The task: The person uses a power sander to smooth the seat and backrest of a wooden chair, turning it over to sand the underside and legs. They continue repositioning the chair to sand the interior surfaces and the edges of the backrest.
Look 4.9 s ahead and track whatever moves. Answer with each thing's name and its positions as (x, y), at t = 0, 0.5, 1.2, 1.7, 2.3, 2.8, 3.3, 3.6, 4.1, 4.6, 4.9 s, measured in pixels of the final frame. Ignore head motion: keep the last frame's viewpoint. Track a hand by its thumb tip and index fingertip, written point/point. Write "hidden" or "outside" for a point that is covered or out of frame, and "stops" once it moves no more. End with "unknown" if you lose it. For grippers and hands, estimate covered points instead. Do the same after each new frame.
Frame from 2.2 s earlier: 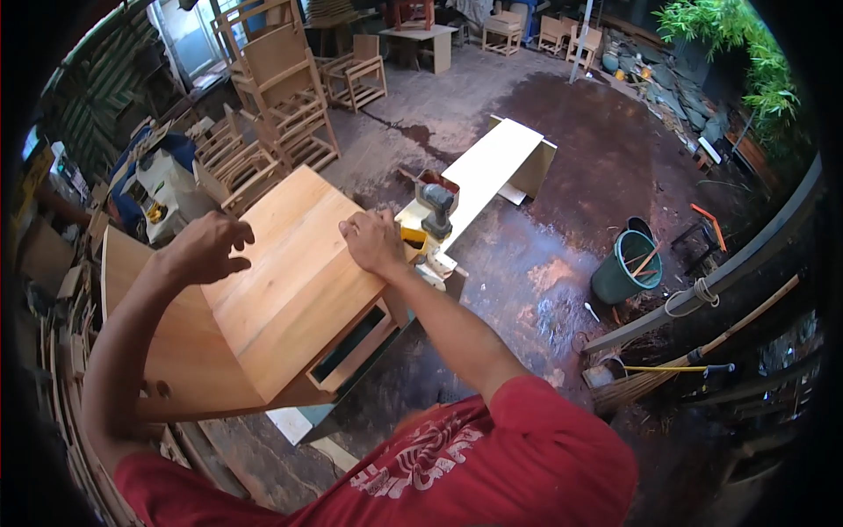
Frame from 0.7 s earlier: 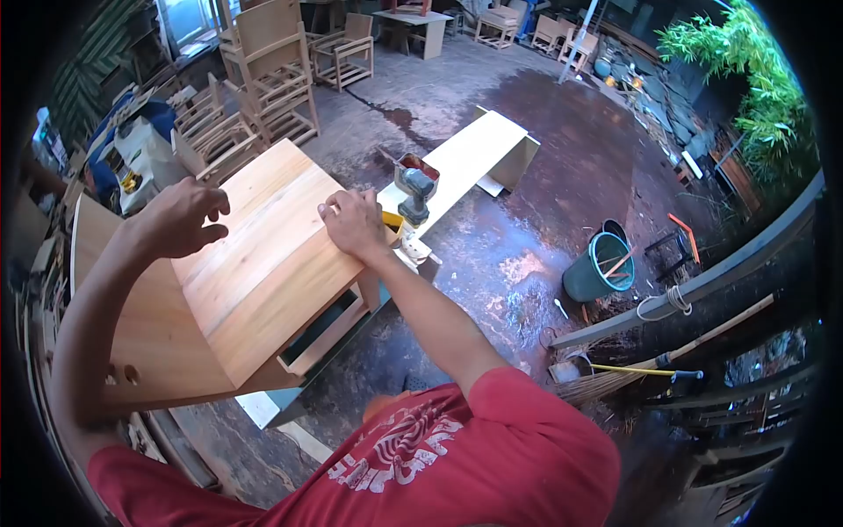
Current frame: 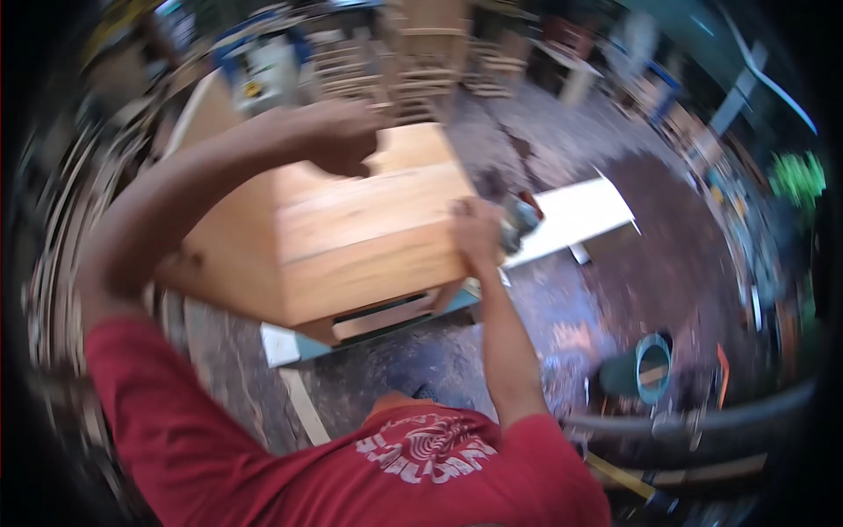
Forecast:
wooden chair with notched backrest: (323, 237) (369, 226) (376, 232) (385, 207) (359, 236) (314, 235) (308, 219) (317, 208) (461, 135) (358, 122) (273, 196)
left hand: (363, 175)/(345, 159) (334, 10)/outside (214, 227)/(238, 224) (227, 278)/(253, 263) (159, 322)/(167, 280) (169, 245)/(140, 242) (176, 237)/(134, 246) (171, 238)/(131, 249) (169, 238)/(130, 255) (172, 235)/(128, 248) (143, 285)/(117, 266)
right hand: (456, 208)/(459, 206) (463, 196)/(472, 196) (452, 178)/(473, 180) (448, 169)/(464, 174) (457, 167)/(467, 171) (460, 174)/(464, 168) (452, 179)/(457, 164) (460, 173)/(458, 166) (475, 247)/(474, 248) (488, 227)/(487, 223) (523, 189)/(524, 186)

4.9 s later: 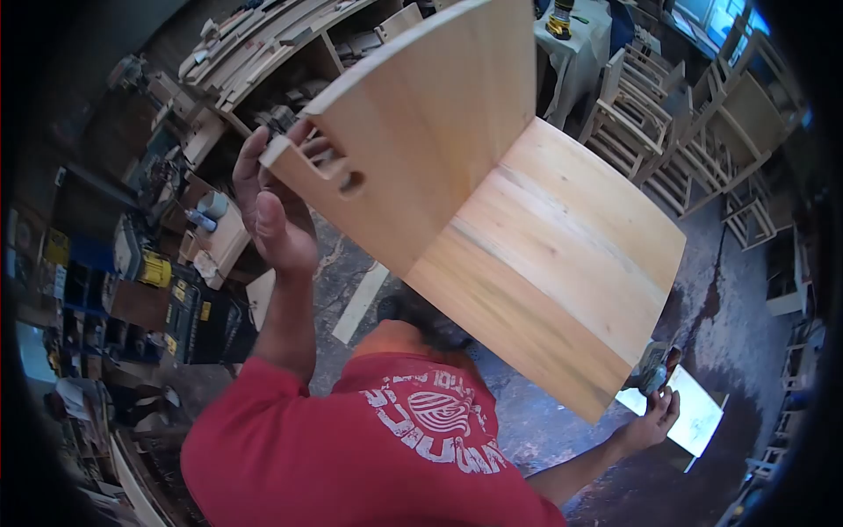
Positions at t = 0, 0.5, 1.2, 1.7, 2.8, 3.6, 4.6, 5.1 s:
wooden chair with notched backrest: (487, 217) (512, 223) (512, 223) (512, 223) (512, 223) (512, 223) (470, 215) (476, 204)
yellow and black orbital sander: hidden (443, 152) (529, 159) (449, 137) (229, 482) (470, 292) (505, 66) (476, 142)
left hand: (262, 188)/(258, 129) (375, 148)/(369, 134) (515, 195)/(531, 198) (449, 166)/(460, 143) (297, 461)/(277, 420) (182, 186)/(222, 120) (315, 81)/(381, 33) (321, 82)/(386, 34)
right hand: (670, 396)/(674, 391) (534, 323)/(549, 317) (512, 296)/(529, 295) unknown

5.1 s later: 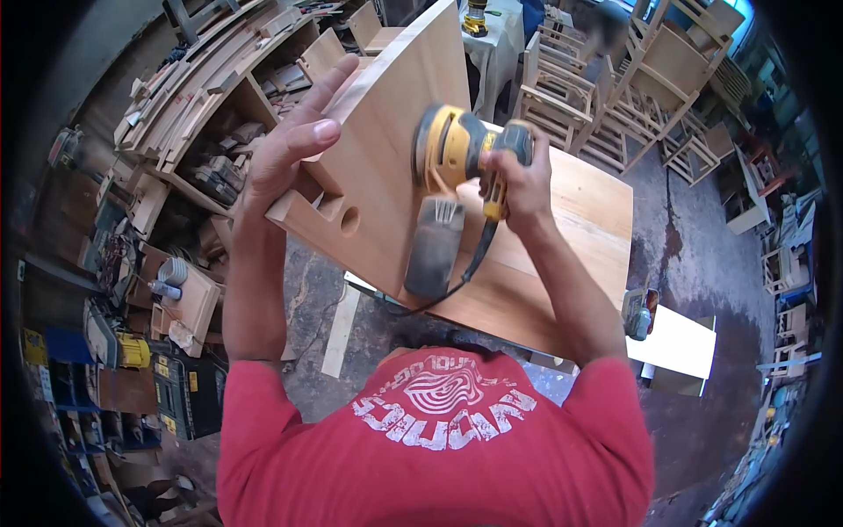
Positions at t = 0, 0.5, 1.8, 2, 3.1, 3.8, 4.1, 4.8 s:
wooden chair with notched backrest: (441, 211) (455, 177) (455, 217) (455, 222) (444, 212) (453, 192) (446, 217) (447, 225)
yellow and black orbital sander: (461, 158) (442, 233) (473, 144) (461, 163) (470, 101) (449, 243) (461, 174) (443, 166)
right hand: (487, 154)/(512, 130) (464, 240)/(495, 206) (496, 142)/(523, 122) (481, 167)/(519, 129) (495, 96)/(524, 63) (462, 253)/(497, 213) (486, 171)/(510, 154) (460, 189)/(510, 113)

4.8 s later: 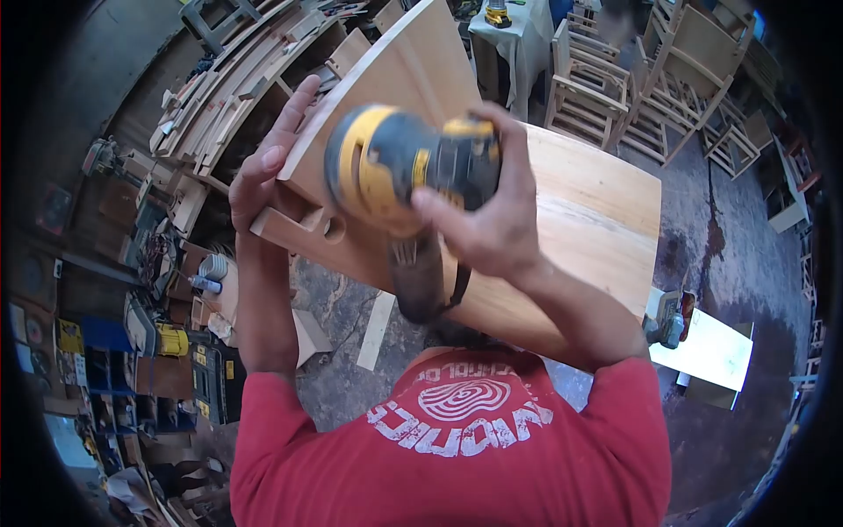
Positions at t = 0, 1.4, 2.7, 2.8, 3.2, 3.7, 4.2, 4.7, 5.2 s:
wooden chair with notched backrest: (461, 224) (463, 178) (464, 183) (464, 192) (464, 230) (461, 204) (484, 226) stops
yellow and black orbital sander: (402, 174) (382, 263) (436, 243) (435, 235) (453, 179) (390, 328) (282, 426) (255, 404) (345, 262)
left hand: (270, 158)/(319, 84) (235, 134)/(318, 89) (237, 138)/(308, 88) unknown
right hand: (423, 196)/(472, 110) (407, 292)/(445, 214) (452, 255)/(490, 209) (451, 247)/(489, 203) (475, 173)/(502, 144) (420, 367)/(421, 311) (314, 447)/(281, 433) (271, 421)/(248, 387) (341, 250)/(370, 229)

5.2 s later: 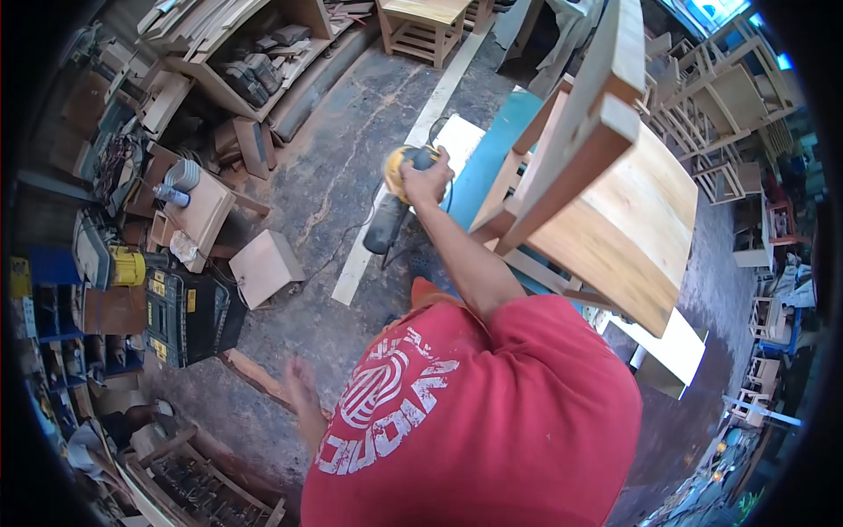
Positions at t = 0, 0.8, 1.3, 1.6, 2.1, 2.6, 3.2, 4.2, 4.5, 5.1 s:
yellow and black orbital sander: (406, 182) (459, 151) (471, 157) (471, 147) (465, 146) (463, 157) (465, 122) (457, 136) stops
left hand: (288, 360)/(289, 356) (294, 253)/(285, 249) (253, 232)/(244, 226) (274, 207)/(267, 194) (414, 159)/(426, 123) (462, 169)/(467, 141) (467, 136)/(458, 113) (520, 134)/(521, 136) (450, 151)/(459, 155) (368, 196)/(368, 200)
right hand: (406, 166)/(443, 150) (460, 139)/(493, 136) (475, 144)/(506, 141) (475, 143)/(508, 142) (457, 296)/(474, 297) (470, 373)/(483, 376) (429, 361)/(437, 367) (702, 269)/(704, 276) (683, 232)/(692, 240) (780, 324)/(789, 315)

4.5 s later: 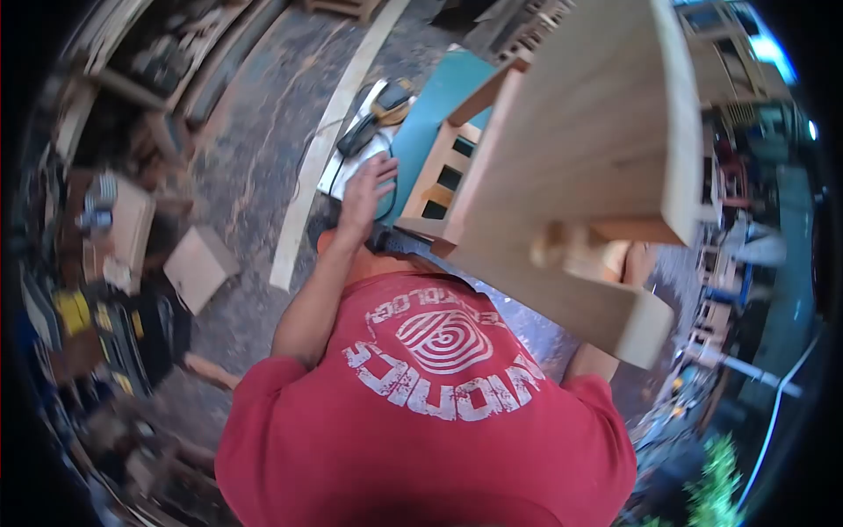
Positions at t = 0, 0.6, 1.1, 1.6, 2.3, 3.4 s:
yellow and black orbital sander: (383, 108) (383, 108) (383, 108) (386, 107) (379, 114) (425, 191)
left hand: (371, 158)/(383, 155) (285, 205)/(287, 204) (187, 157)/(187, 157) (160, 183)/(156, 177) outside unknown
right hand: (638, 228)/(646, 233) (731, 357)/(741, 346) (335, 54)/(350, 24) (368, 95)/(409, 89) (362, 104)/(402, 101) (442, 166)/(451, 214)

